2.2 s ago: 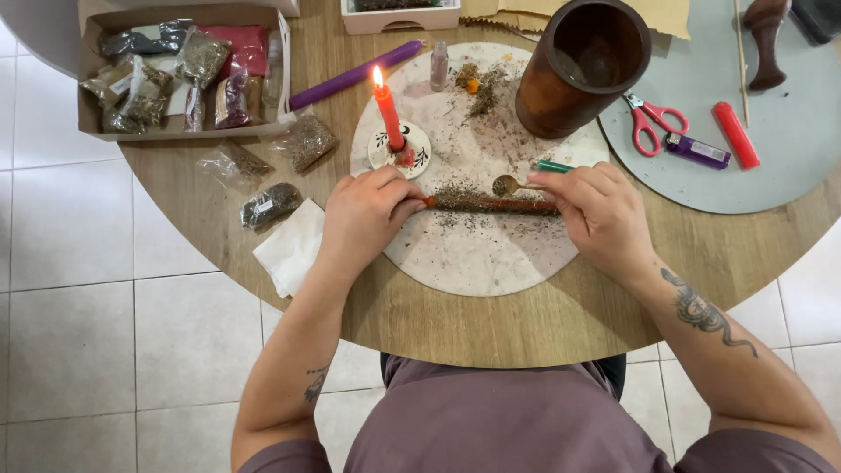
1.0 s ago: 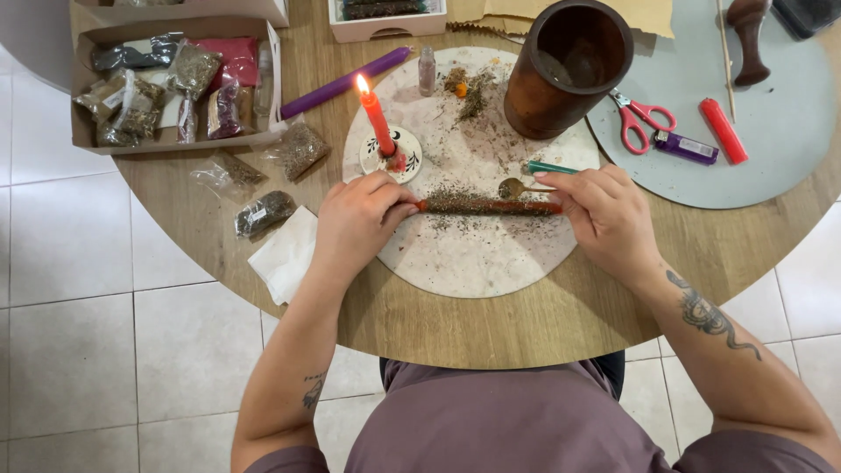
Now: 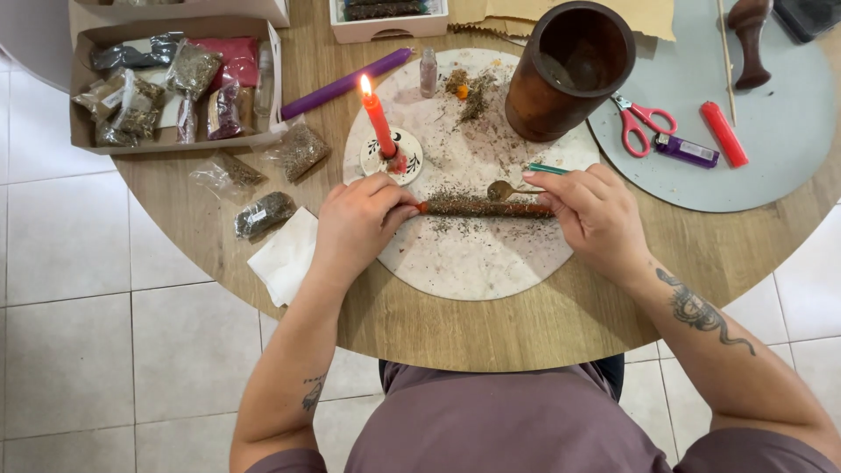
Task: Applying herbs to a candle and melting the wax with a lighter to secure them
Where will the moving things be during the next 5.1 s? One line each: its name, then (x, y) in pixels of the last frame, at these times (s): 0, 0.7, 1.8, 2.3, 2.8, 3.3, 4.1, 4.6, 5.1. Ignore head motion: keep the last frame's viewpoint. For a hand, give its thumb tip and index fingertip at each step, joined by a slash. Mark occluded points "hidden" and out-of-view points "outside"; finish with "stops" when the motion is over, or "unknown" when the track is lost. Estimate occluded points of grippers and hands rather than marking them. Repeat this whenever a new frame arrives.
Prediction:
small gold spoon with white handle: (520, 192) (504, 193) (541, 196) (550, 200) (541, 207) (609, 49) (620, 62) (589, 193) (590, 198)
right hand: (542, 192)/(529, 178) (526, 194)/(512, 186) (567, 199)/(553, 192) (574, 203)/(563, 193) (584, 212)/(554, 207) (637, 36)/(627, 39) (644, 57)/(631, 55) (600, 195)/(598, 177) (603, 196)/(592, 188)

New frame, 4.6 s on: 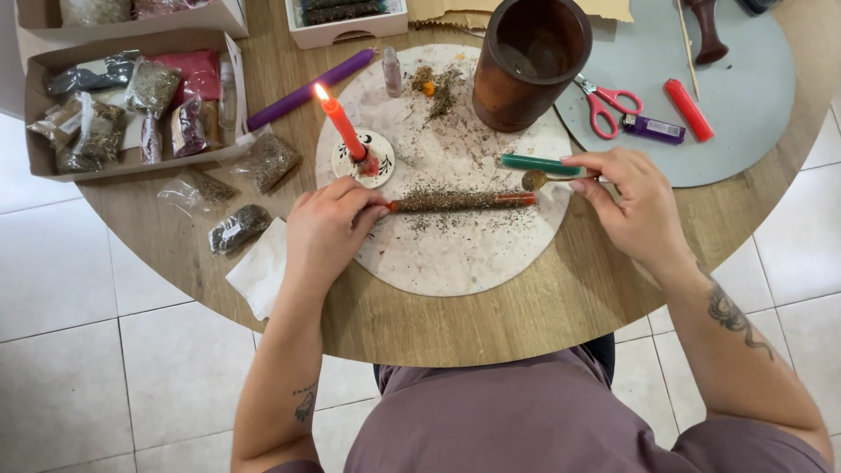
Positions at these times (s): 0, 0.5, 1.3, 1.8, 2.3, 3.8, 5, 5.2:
small gold spoon with white handle: (559, 180) (559, 185) (544, 183) (532, 185) (533, 188) (522, 188) (562, 46) (562, 46)
short green candle: (540, 164) (540, 164) (540, 164) (540, 164) (540, 164) (540, 164) (537, 162) (479, 122)
right hand: (570, 181)/(566, 163) (572, 182)/(560, 174) (561, 179)/(544, 174) (554, 184)/(536, 180) (560, 189)/(543, 186) (552, 191)/(528, 188) (552, 168)/(554, 152) (502, 130)/(493, 114)

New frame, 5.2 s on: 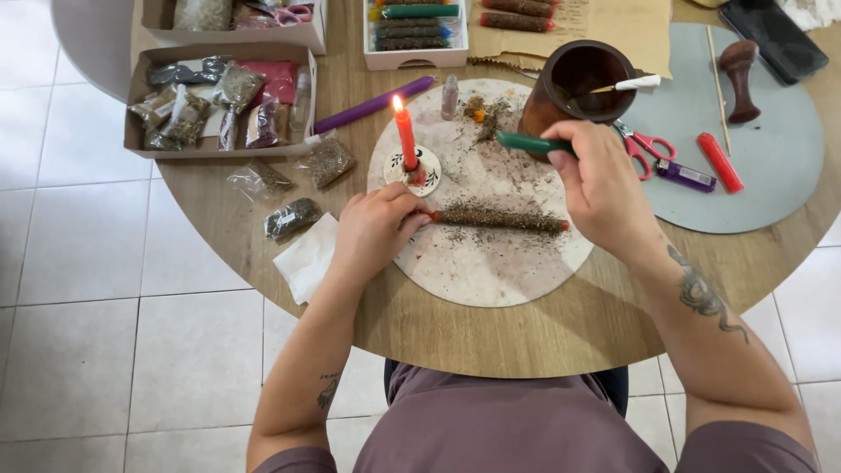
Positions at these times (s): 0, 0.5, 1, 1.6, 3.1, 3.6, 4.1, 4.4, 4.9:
short green candle: (534, 143) (449, 104) (447, 105) (522, 141) (620, 203) (614, 213) stops
right hand: (553, 153)/(547, 138) (443, 108)/(453, 92) (444, 106)/(450, 93) (515, 149)/(520, 130) (611, 205)/(621, 193) (630, 209)/(623, 201) (613, 205)/(608, 205) stops

